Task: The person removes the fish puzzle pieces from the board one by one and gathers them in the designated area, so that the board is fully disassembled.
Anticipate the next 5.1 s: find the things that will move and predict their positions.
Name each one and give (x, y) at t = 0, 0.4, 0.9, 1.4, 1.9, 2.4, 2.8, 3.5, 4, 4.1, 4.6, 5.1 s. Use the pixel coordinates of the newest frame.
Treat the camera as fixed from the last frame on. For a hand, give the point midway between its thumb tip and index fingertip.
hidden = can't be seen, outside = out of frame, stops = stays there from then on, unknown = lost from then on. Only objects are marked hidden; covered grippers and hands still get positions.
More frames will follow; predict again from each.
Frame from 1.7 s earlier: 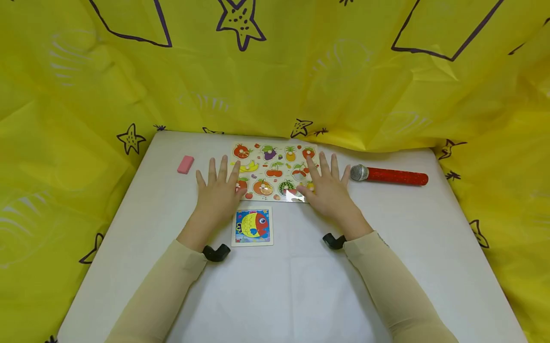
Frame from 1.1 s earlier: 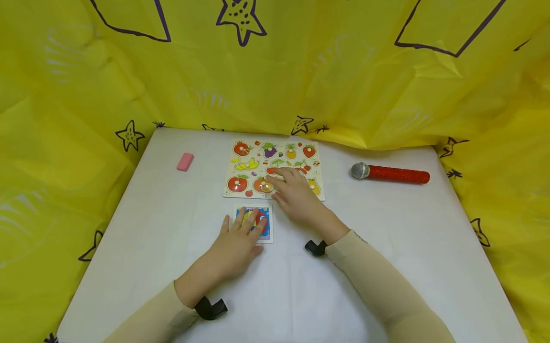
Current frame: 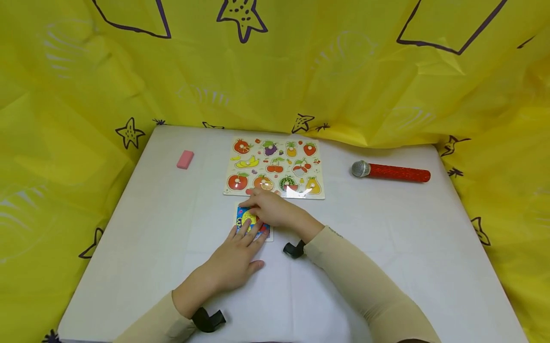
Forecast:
blue corner puzzle piece with pink mark: (242, 211) (242, 212) (243, 211) (242, 210) (242, 209) (242, 210) (246, 205) (284, 208) (288, 210) (288, 210) hidden hidden
right hand: (247, 209) (247, 210) (250, 209) (250, 210) (247, 207) (245, 210) (250, 203) (287, 205) (291, 208) (291, 208) (273, 205) (254, 209)

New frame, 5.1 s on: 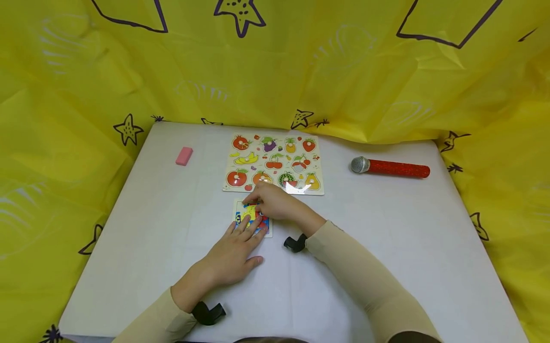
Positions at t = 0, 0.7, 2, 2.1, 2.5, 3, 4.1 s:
yellow, red and blue edge puzzle piece: (251, 208) (252, 204) (293, 204) (297, 205) (307, 207) (306, 207) hidden
right hand: (253, 206) (254, 204) (297, 201) (303, 202) (313, 206) (312, 206) (266, 208)

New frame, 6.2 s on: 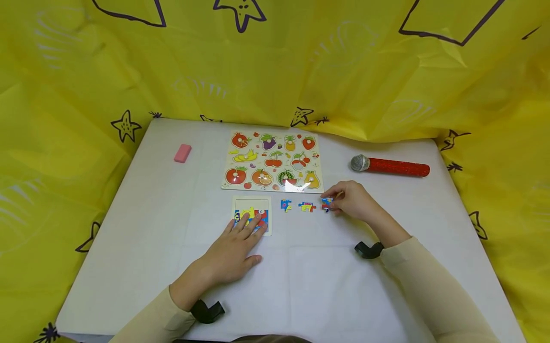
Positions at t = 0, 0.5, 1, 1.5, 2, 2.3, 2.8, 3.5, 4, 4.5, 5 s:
striped fish tail puzzle piece: (240, 213) (240, 213) (240, 213) (240, 213) (240, 213) (240, 215) (240, 215) (240, 215) (240, 214) (252, 205) (282, 217)
right hand: (330, 204) (335, 207) (333, 204) (287, 203) (246, 206) (247, 211) (246, 210) (242, 213) (242, 211) (257, 202) (286, 214)

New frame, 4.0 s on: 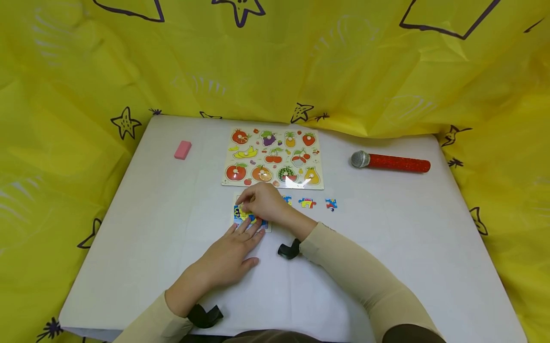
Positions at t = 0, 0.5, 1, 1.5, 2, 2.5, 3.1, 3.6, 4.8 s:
striped fish tail puzzle piece: (240, 211) (252, 202) (282, 214) (287, 220) stops
yellow fish body puzzle piece: (251, 215) (251, 215) (251, 215) (251, 215) (251, 215) (251, 215) (251, 212) (252, 208) (306, 219)
right hand: (242, 207) (257, 199) (286, 211) (290, 218) (289, 214) (258, 203) (254, 209) (255, 204) (312, 217)

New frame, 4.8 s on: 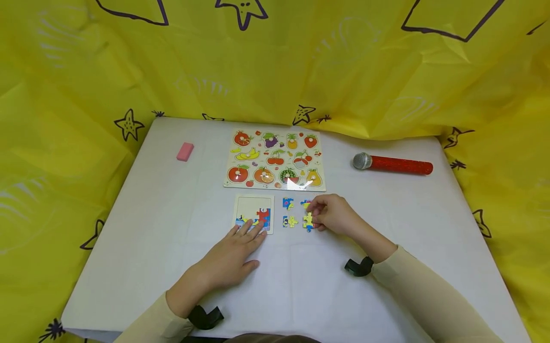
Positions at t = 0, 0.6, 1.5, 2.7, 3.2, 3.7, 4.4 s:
red fish face puzzle piece: (264, 214) (264, 214) (264, 214) (267, 210) (309, 212) (333, 223) (334, 222)
right hand: (314, 218) (316, 217) (265, 213) (270, 206) (314, 212) (337, 222) (339, 218)

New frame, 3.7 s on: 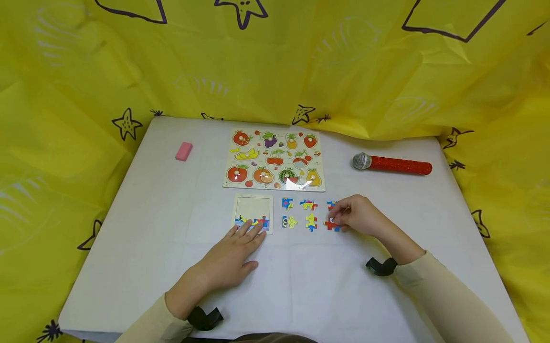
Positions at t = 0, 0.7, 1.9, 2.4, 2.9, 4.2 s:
right hand: (337, 222) (338, 219) (246, 217) (243, 224) stops

